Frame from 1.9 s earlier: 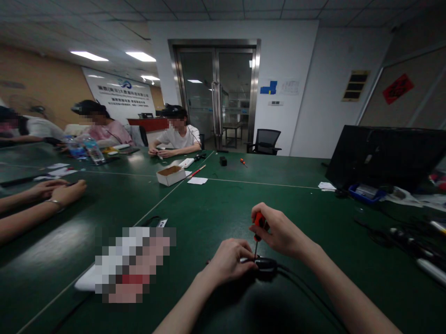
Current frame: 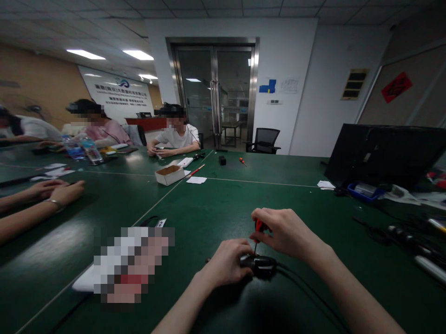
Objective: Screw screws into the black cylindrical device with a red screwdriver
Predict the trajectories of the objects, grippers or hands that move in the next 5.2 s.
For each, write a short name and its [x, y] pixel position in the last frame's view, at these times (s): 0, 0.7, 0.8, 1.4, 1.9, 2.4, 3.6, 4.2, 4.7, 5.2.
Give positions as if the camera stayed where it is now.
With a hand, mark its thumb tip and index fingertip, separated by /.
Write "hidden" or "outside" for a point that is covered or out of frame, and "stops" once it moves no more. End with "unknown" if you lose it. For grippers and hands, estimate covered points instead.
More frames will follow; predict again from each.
left hand: [248, 273]/[255, 264] [252, 271]/[258, 261] [251, 270]/[259, 260] [251, 271]/[258, 261] [252, 271]/[259, 262] [253, 272]/[259, 261] [253, 272]/[259, 260] [257, 265]/[259, 260] [256, 262]/[260, 262] [256, 261]/[259, 264]

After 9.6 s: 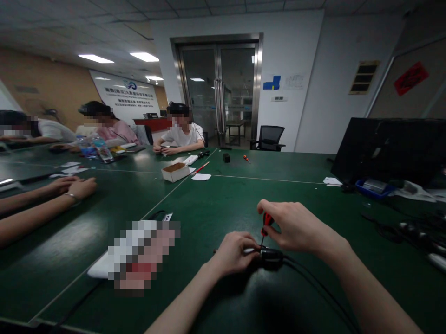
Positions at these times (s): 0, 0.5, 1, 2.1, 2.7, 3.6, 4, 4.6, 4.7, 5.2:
right hand: [268, 229]/[262, 221] [260, 227]/[265, 219] [265, 230]/[260, 220] [265, 227]/[260, 223] [262, 227]/[263, 224] [266, 232]/[261, 222] [258, 229]/[265, 224] [267, 230]/[258, 222] [264, 235]/[258, 225] [257, 224]/[259, 219]

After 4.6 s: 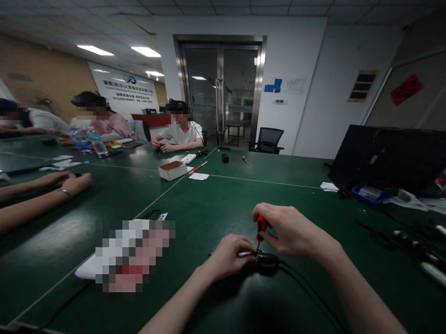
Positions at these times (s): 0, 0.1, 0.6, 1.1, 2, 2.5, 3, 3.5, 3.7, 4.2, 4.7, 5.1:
right hand: [264, 234]/[256, 226] [261, 240]/[255, 230] [255, 228]/[257, 223] [261, 235]/[257, 228] [251, 228]/[260, 227] [263, 236]/[252, 231] [261, 231]/[256, 228] [261, 234]/[256, 228] [254, 233]/[261, 229] [256, 231]/[261, 228] [259, 228]/[260, 227] [263, 235]/[259, 229]

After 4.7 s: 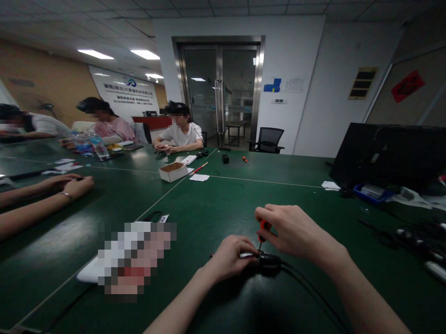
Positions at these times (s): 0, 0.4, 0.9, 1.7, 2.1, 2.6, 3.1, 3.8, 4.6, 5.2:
right hand: [260, 229]/[261, 227] [264, 236]/[260, 230] [260, 237]/[261, 234] [265, 238]/[261, 233] [257, 230]/[265, 229] [262, 229]/[260, 226] [265, 234]/[262, 230] [259, 229]/[266, 223] [263, 232]/[265, 227] [260, 234]/[264, 230]

